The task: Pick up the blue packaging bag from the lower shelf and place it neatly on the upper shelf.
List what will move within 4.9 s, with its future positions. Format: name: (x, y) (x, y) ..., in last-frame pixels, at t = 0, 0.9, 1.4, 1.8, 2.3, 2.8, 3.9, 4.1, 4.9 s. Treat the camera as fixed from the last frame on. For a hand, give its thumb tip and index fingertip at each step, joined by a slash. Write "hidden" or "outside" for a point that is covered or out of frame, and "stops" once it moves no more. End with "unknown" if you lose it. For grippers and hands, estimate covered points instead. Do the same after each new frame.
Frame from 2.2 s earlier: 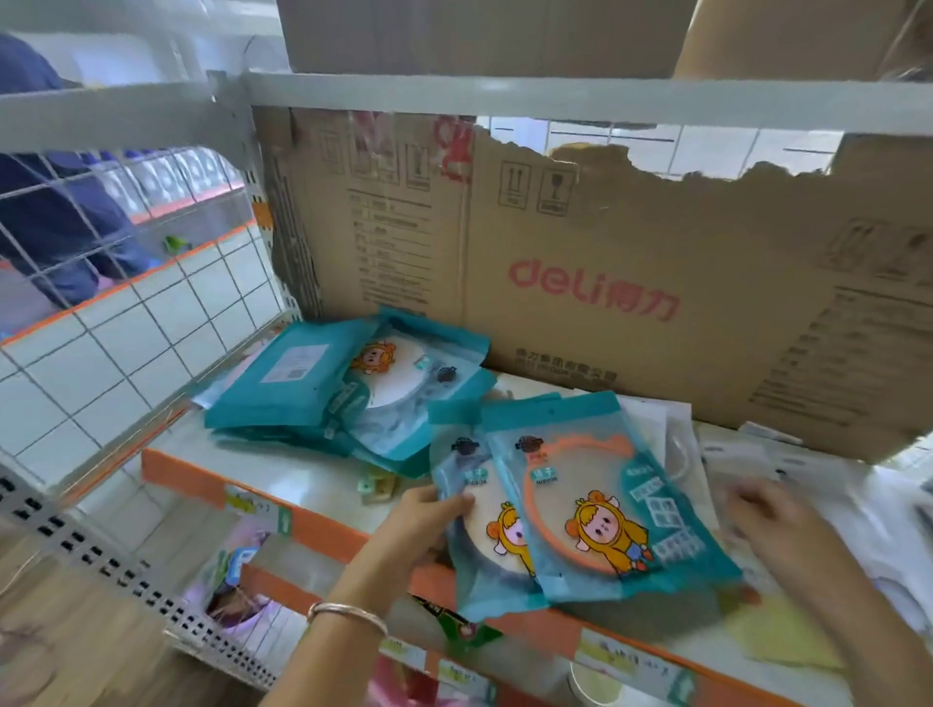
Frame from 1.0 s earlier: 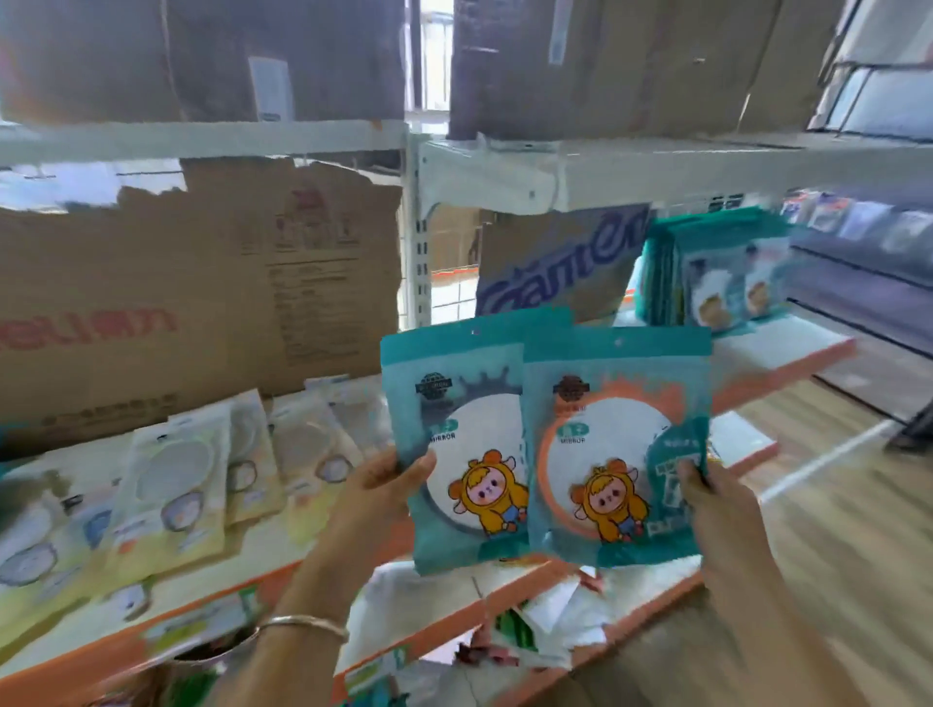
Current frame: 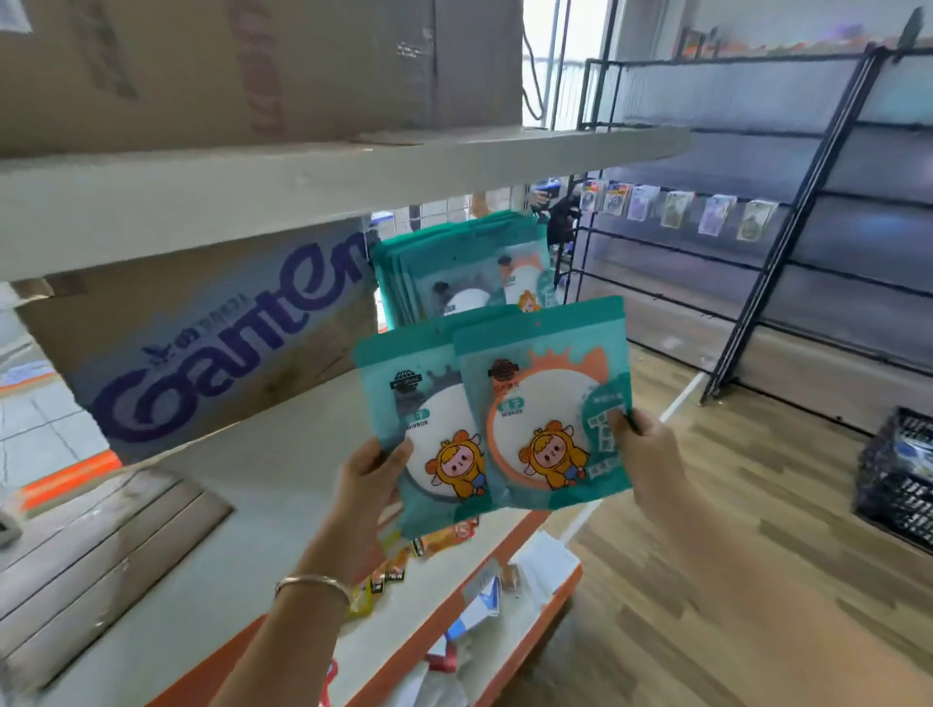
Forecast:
teal bag with grey mirror: (433, 430) (471, 314) (460, 319) (462, 322) (462, 324) (464, 320) (454, 320) (449, 317) (462, 321)
teal bag with orange mirror: (547, 408) (548, 280) (532, 288) (536, 287) (536, 289) (543, 286) (537, 289) (528, 287) (529, 289)
left hand: (409, 448)/(419, 441) (458, 324)/(462, 329) (474, 335)/(440, 328) (474, 342)/(431, 332) (486, 362)/(433, 352) (496, 369)/(438, 351) (487, 370)/(433, 353) (483, 363)/(430, 350) (485, 360)/(438, 352)
right hand: (616, 414)/(598, 414) (575, 281)/(567, 288) (542, 293)/(543, 296) (543, 292)/(548, 295) (552, 306)/(564, 285) (509, 338)/(499, 329) (540, 318)/(549, 306) (531, 317)/(542, 303) (541, 333)/(538, 335)

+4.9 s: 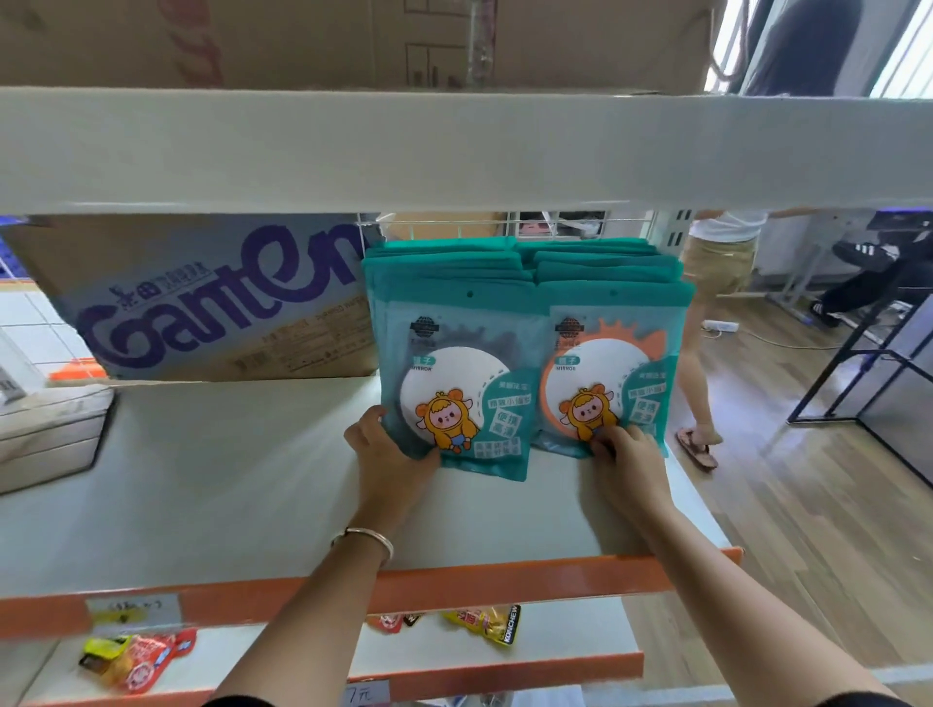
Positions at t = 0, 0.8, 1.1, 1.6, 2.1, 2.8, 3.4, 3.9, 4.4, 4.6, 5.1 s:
teal bag with grey mirror: (459, 379) (456, 368) (452, 372) (450, 374) (452, 372) (446, 365) (454, 369) (454, 369) (454, 369) (454, 369) hidden
left hand: (446, 448)/(388, 408) (422, 439)/(390, 415) (423, 439)/(386, 417) (441, 455)/(380, 412) (447, 460)/(448, 451) (468, 461)/(464, 437) (473, 508)/(467, 459) (341, 546)/(353, 536) outside outside outside
right hand: (599, 447)/(598, 447) (514, 441)/(503, 427) (524, 449)/(518, 411) (604, 447)/(612, 437) (589, 441)/(614, 426) (604, 447)/(600, 434) (605, 468)/(600, 448) (517, 530)/(504, 510) outside outside outside

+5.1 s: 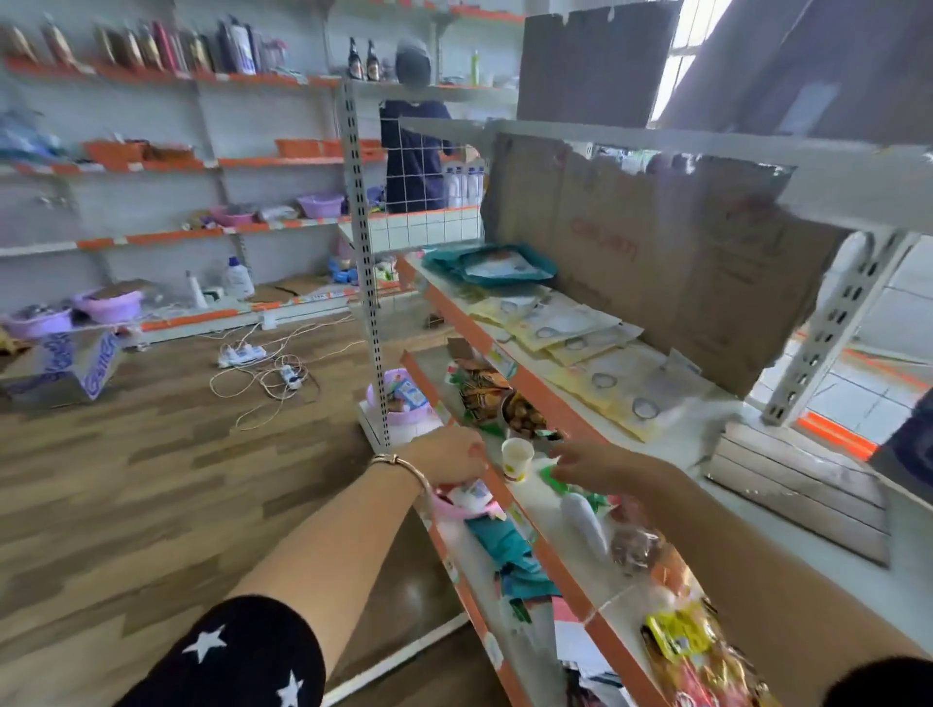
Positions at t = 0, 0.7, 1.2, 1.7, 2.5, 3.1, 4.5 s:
teal bag with spiky-rimmed mirror: (503, 264) (503, 264) (503, 264) (496, 261) (533, 273) (504, 274) (598, 334)
teal bag with cat-ear mirror: hidden hidden (478, 283) (478, 283) (509, 271) (500, 244) (645, 365)
left hand: (480, 467)/(477, 461) (457, 323)/(462, 321) (454, 272)/(459, 275) (461, 254)/(462, 268) (476, 256)/(484, 245) (483, 258)/(491, 253) (560, 316)/(542, 326)
right hand: (549, 472)/(542, 455) (505, 328)/(505, 325) (499, 276)/(499, 284) (497, 270)/(490, 276) (536, 247)/(543, 264) (523, 209)/(529, 213) (664, 420)/(661, 405)

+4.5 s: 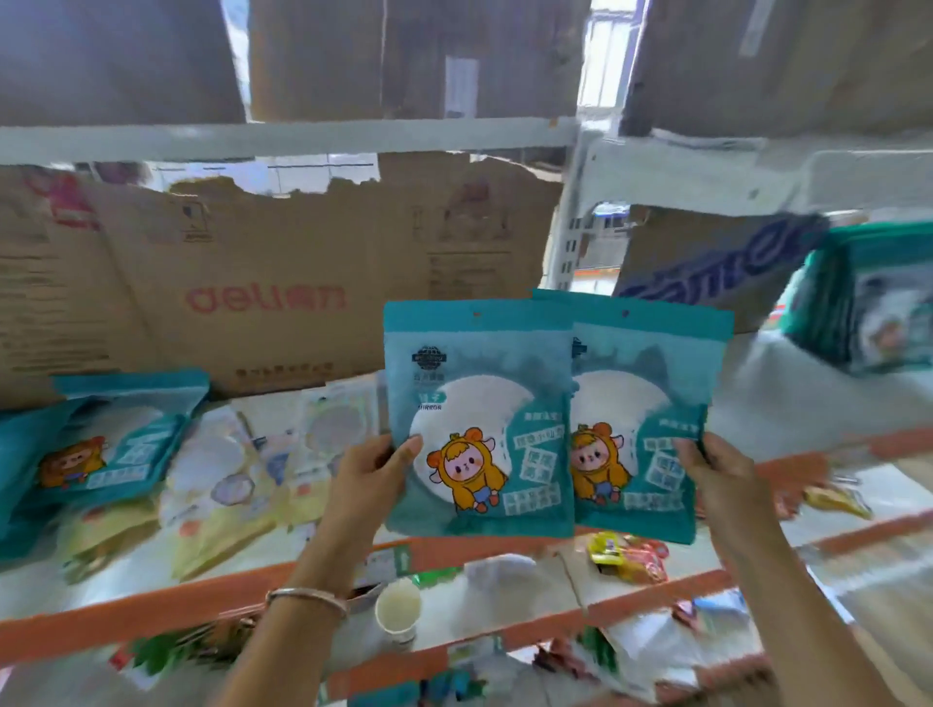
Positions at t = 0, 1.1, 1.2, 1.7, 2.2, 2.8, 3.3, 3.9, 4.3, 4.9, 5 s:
teal bag with spiky-rimmed mirror: (478, 418) (856, 409) (858, 397) (878, 359) (855, 324) (836, 326) (832, 326) (834, 325) (834, 325) hidden hidden
teal bag with cat-ear mirror: (641, 417) outside outside outside outside outside outside outside hidden hidden hidden
left hand: (420, 439)/(411, 472) (819, 402)/(829, 420) (829, 389)/(834, 407) (868, 362)/(877, 376) (879, 334)/(890, 342) (881, 338)/(848, 332) (885, 356)/(870, 349) (887, 382)/(880, 376) (807, 469)/(775, 447) outside outside
right hand: (678, 445)/(664, 435) outside outside outside outside outside outside outside (860, 405)/(822, 403) (647, 548)/(604, 541) (591, 556)/(551, 555)

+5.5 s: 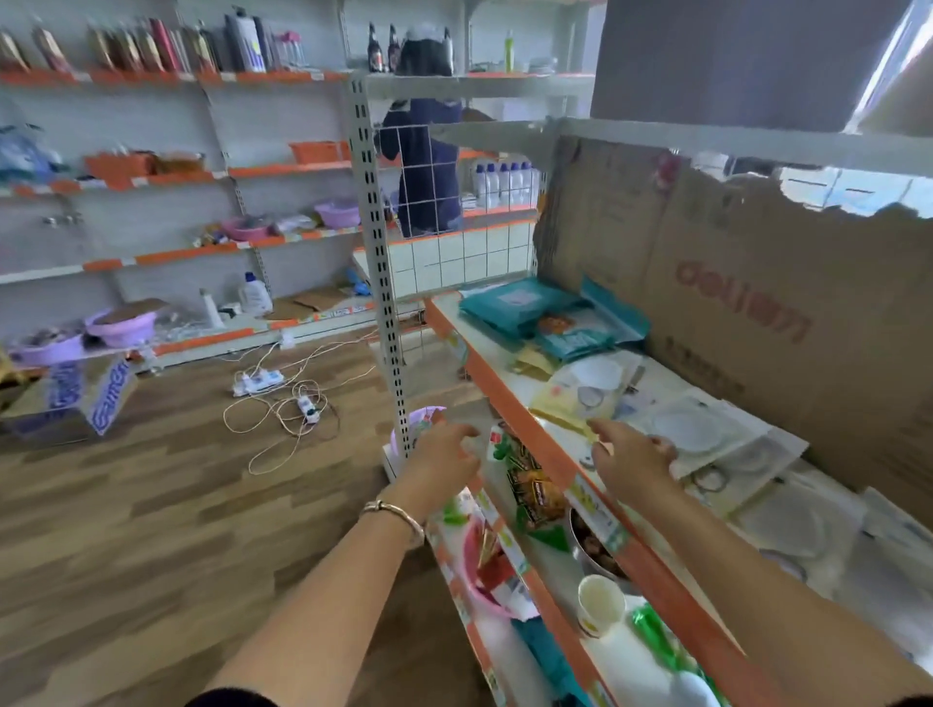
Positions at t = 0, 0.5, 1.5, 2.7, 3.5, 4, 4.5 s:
teal mirror bag with white back label: (516, 303) (516, 303) (524, 248) (509, 319) (561, 310) (771, 530) hidden
teal cartoon mirror bag: (590, 327) (590, 327) (574, 311) (582, 388) (665, 398) outside hidden
left hand: (472, 460)/(483, 445) (486, 359)/(495, 347) (501, 262)/(503, 262) (497, 318)/(481, 320) (545, 307)/(544, 322) (727, 499)/(735, 513) outside
right hand: (600, 440)/(586, 416) (556, 361)/(546, 348) (548, 326)/(552, 325) (601, 388)/(597, 403) (696, 412)/(688, 411) outside unknown

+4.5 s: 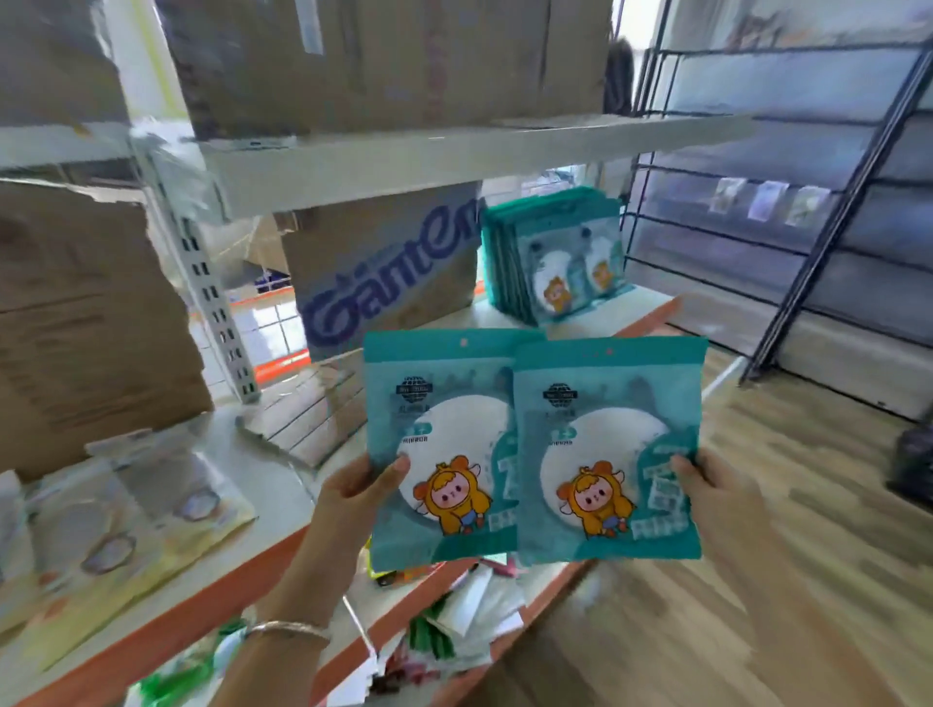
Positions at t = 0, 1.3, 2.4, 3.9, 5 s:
teal mirror bag with white back label: (445, 445) (551, 280) (558, 273) (557, 274) hidden
teal cartoon mirror bag: (608, 448) (615, 269) (603, 260) (606, 254) hidden
left hand: (407, 465)/(415, 462) (532, 295)/(533, 299) (542, 296)/(526, 302) (542, 334)/(533, 332) outside
right hand: (676, 459)/(661, 459) (644, 268)/(637, 269) (618, 265)/(621, 257) (619, 299)/(621, 300) (462, 565)/(417, 546)

